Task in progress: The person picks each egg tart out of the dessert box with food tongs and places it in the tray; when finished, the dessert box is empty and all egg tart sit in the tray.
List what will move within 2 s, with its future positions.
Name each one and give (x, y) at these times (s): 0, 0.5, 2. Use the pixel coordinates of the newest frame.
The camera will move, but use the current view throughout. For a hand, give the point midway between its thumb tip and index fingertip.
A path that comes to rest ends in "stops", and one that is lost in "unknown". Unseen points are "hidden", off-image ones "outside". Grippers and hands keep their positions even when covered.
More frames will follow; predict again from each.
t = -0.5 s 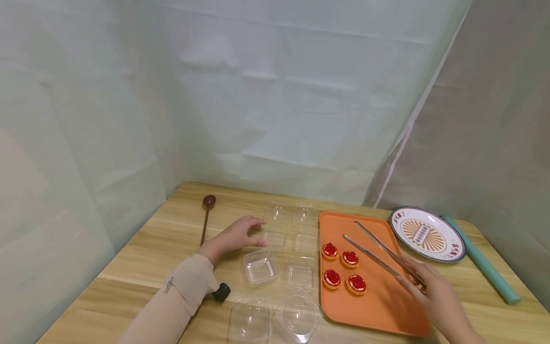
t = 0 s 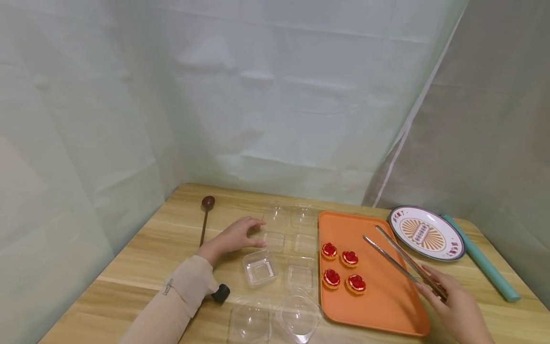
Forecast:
metal food tongs: (405, 264) (422, 270) hidden
right hand: (411, 277) (429, 285) unknown

